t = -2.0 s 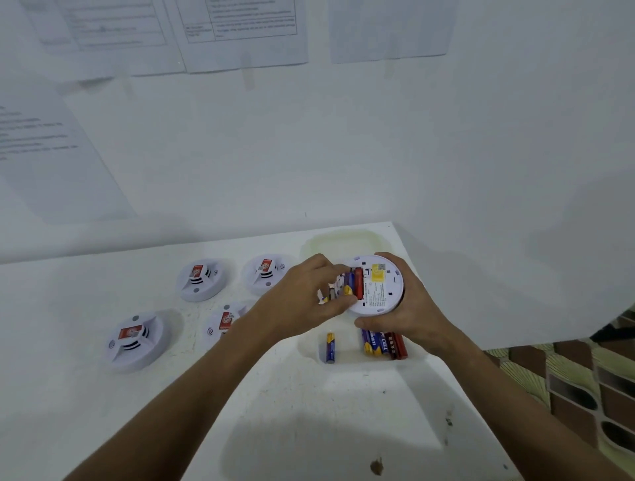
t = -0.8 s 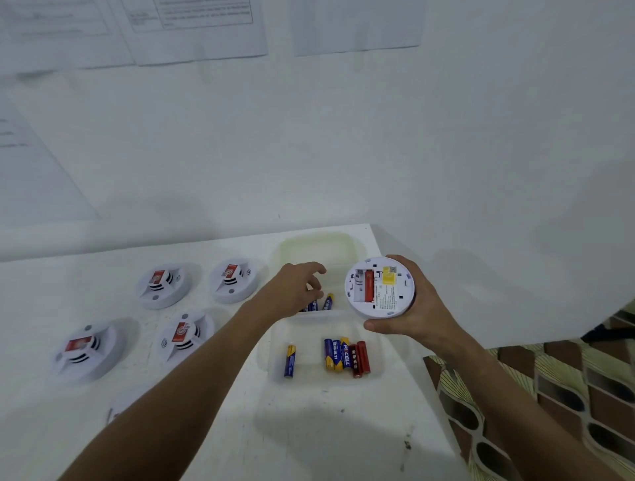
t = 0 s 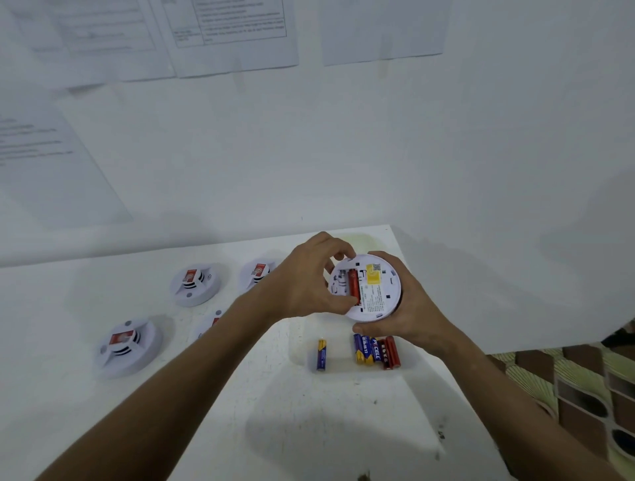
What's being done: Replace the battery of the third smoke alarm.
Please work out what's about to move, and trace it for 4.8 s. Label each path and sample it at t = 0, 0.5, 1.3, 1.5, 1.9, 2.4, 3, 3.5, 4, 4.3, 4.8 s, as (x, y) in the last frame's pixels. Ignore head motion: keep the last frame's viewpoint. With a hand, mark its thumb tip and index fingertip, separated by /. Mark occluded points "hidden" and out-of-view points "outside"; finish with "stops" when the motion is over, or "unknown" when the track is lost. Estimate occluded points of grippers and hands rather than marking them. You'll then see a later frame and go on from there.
white smoke alarm: (368, 288) (364, 293) (361, 292) (362, 295) (365, 302) (369, 295) (413, 292) (410, 311) (397, 331) (397, 334) (399, 325)
red battery: (354, 286) (350, 291) (347, 290) (348, 293) (350, 300) (354, 292) (352, 295) (362, 296) stops
blue and yellow battery: (321, 354) (321, 354) (321, 354) (321, 354) (321, 354) (321, 354) (321, 354) (321, 354) (322, 352) (322, 351) (338, 315)
left hand: (360, 300)/(355, 255) (354, 306)/(346, 276) (354, 308)/(347, 275) (355, 311)/(347, 277) (359, 320)/(349, 285) (360, 293)/(349, 278) (360, 292)/(354, 284) (344, 333)/(340, 306) (328, 367)/(329, 320) (325, 362)/(330, 313) (350, 336)/(333, 285)
right hand: (356, 329)/(364, 262) (354, 334)/(360, 266) (351, 330)/(356, 265) (351, 334)/(357, 269) (355, 339)/(358, 275) (361, 334)/(363, 270) (404, 331)/(411, 269) (405, 355)/(408, 286) (396, 379)/(394, 307) (395, 381)/(395, 309) (395, 371)/(396, 300)

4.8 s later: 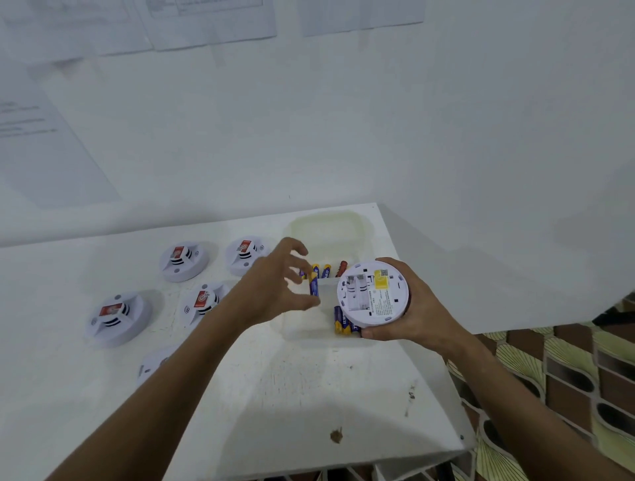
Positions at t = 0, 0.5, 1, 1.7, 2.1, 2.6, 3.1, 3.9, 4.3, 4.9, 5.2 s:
white smoke alarm: (373, 294) (350, 282) (358, 279) (362, 285) (357, 285) (353, 285) (364, 286) (406, 306) (402, 301) (369, 293) (358, 291)
blue and yellow battery: (314, 284) (331, 268) (343, 275) (350, 285) (343, 288) (341, 289) (352, 289) (395, 305) (391, 300) (357, 294) (346, 291)
blue and yellow battery: (338, 319) (338, 319) (338, 319) (338, 319) (338, 319) (338, 319) (338, 319) (339, 318) (339, 292) (348, 295) (336, 293)
left hand: (324, 303)/(309, 256) (343, 285)/(329, 233) (330, 270)/(336, 243) (347, 291)/(349, 248) (348, 273)/(340, 235) (338, 273)/(334, 264) (347, 274)/(343, 259) (343, 331)/(348, 293) (349, 310)/(343, 260) (355, 312)/(356, 260) (344, 313)/(334, 233)
right hand: (368, 336)/(371, 269) (338, 320)/(344, 255) (348, 316)/(353, 257) (344, 310)/(357, 256) (348, 322)/(354, 257) (346, 320)/(351, 254) (354, 322)/(361, 256) (398, 346)/(406, 280) (395, 341)/(402, 276) (361, 332)/(366, 267) (351, 331)/(355, 262)

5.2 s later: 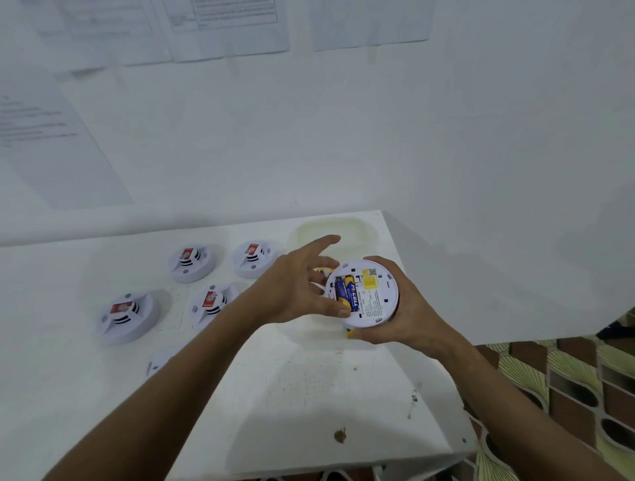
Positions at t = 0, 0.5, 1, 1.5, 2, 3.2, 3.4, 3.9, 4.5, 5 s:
white smoke alarm: (363, 294) (332, 286) (228, 308) (208, 327) (198, 312) (188, 285) (187, 288) (186, 287) (175, 287) (185, 280)
white mounting plate: (159, 364) (159, 364) (159, 364) (170, 364) (107, 316) (157, 279) (160, 281) (158, 281) (166, 283) (177, 275)
blue and yellow battery: (352, 294) (320, 287) (216, 311) (197, 331) (188, 314) hidden hidden hidden hidden hidden
blue and yellow battery: (342, 295) (310, 288) (207, 314) (189, 335) (181, 316) hidden hidden hidden hidden hidden
left hand: (350, 314)/(341, 237) (313, 295)/(298, 236) (174, 332)/(152, 292) (170, 382)/(160, 336) (120, 340)/(103, 297) (164, 300)/(167, 249) (166, 301)/(168, 254) (160, 303)/(166, 259) (147, 309)/(161, 254) (152, 319)/(151, 249)
right hand: (356, 332)/(361, 266) (324, 323)/(327, 259) (232, 351)/(224, 284) (209, 375)/(205, 303) (195, 358)/(196, 291) (174, 324)/(190, 261) (175, 327)/(187, 265) (175, 324)/(187, 262) (176, 326)/(182, 265) (173, 322)/(183, 258)

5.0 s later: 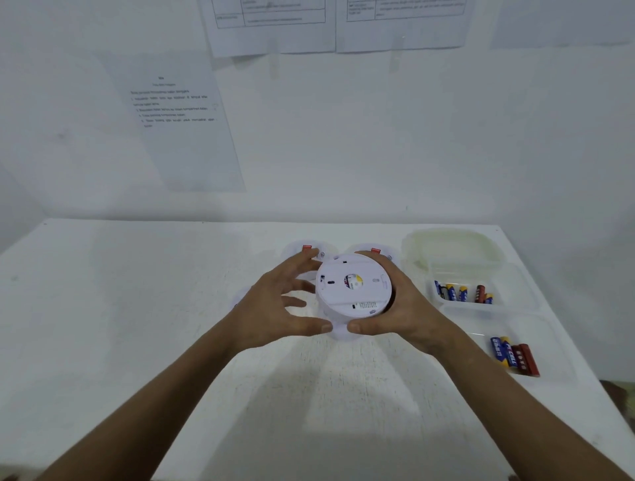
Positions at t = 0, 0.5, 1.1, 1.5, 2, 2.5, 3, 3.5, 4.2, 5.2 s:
white smoke alarm: (354, 287) (336, 297) (347, 293) (321, 293) (257, 292) (210, 292) (200, 289) (197, 289) (202, 279) (210, 274)
white mounting plate: (353, 282) (340, 292) hidden hidden hidden hidden hidden hidden hidden hidden
left hand: (331, 326)/(323, 250) (320, 323)/(309, 244) (328, 331)/(322, 264) (316, 322)/(321, 256) (244, 329)/(262, 263) (195, 326)/(220, 261) (183, 321)/(210, 260) (183, 320)/(207, 261) (191, 313)/(195, 234) (199, 309)/(203, 237)
right hand: (349, 331)/(347, 262) (336, 339)/(335, 259) (345, 331)/(347, 263) (330, 332)/(327, 266) (269, 330)/(267, 264) (223, 326)/(233, 262) (210, 321)/(222, 261) (205, 320)/(220, 260) (210, 311)/(226, 253) (218, 308)/(228, 246)

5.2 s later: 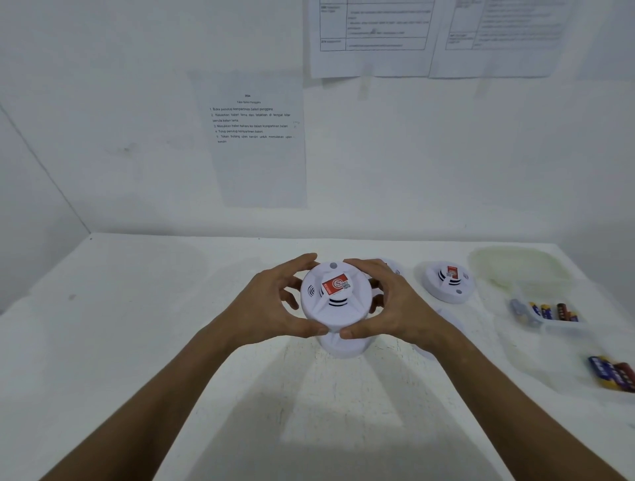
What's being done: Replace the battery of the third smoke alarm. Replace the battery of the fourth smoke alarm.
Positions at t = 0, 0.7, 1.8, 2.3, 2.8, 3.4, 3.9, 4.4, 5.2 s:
white smoke alarm: (336, 295) (332, 288) (318, 274) (311, 277) stops
white smoke alarm: (391, 267) (391, 267) (391, 267) (391, 267) (391, 267) (394, 265) (455, 275) (475, 274) (479, 267)
left hand: (326, 331)/(317, 256) (323, 322)/(315, 253) (314, 294)/(303, 249) (310, 294)/(299, 249) (374, 291)/(369, 242) (395, 285)/(382, 233) (445, 297)/(425, 227) (471, 310)/(444, 229) (448, 285)/(440, 244)
right hand: (340, 330)/(343, 265) (338, 323)/(338, 260) (325, 297)/(330, 245) (323, 296)/(328, 246) (391, 284)/(397, 243) (400, 288)/(400, 237) (457, 310)/(444, 245) (481, 321)/(482, 252) (479, 310)/(479, 247)

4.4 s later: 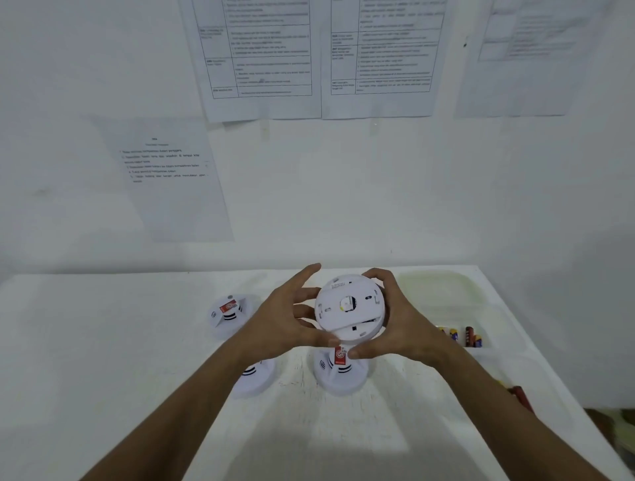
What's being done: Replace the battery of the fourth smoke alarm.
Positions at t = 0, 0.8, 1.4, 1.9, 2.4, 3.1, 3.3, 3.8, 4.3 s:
white smoke alarm: (350, 308) (358, 300) (345, 311) (349, 315) (358, 306) (356, 320) (356, 320) (366, 333) (383, 382)
white mounting plate: (348, 303) (358, 298) (345, 308) (350, 310) (359, 302) (357, 316) (357, 317) (338, 322) (306, 428)
left hand: (337, 347)/(323, 265) (324, 321)/(317, 279) (342, 353)/(324, 264) (330, 350)/(325, 268) (337, 334)/(333, 271) (345, 340)/(341, 297) (350, 341)/(338, 299) (332, 357)/(321, 312) (301, 462)/(290, 417)
right hand: (356, 356)/(360, 285) (353, 344)/(359, 280) (359, 352)/(359, 275) (360, 355)/(352, 286) (356, 350)/(358, 281) (353, 358)/(352, 289) (353, 358)/(352, 289) (358, 373)/(358, 302) (382, 436)/(378, 355)

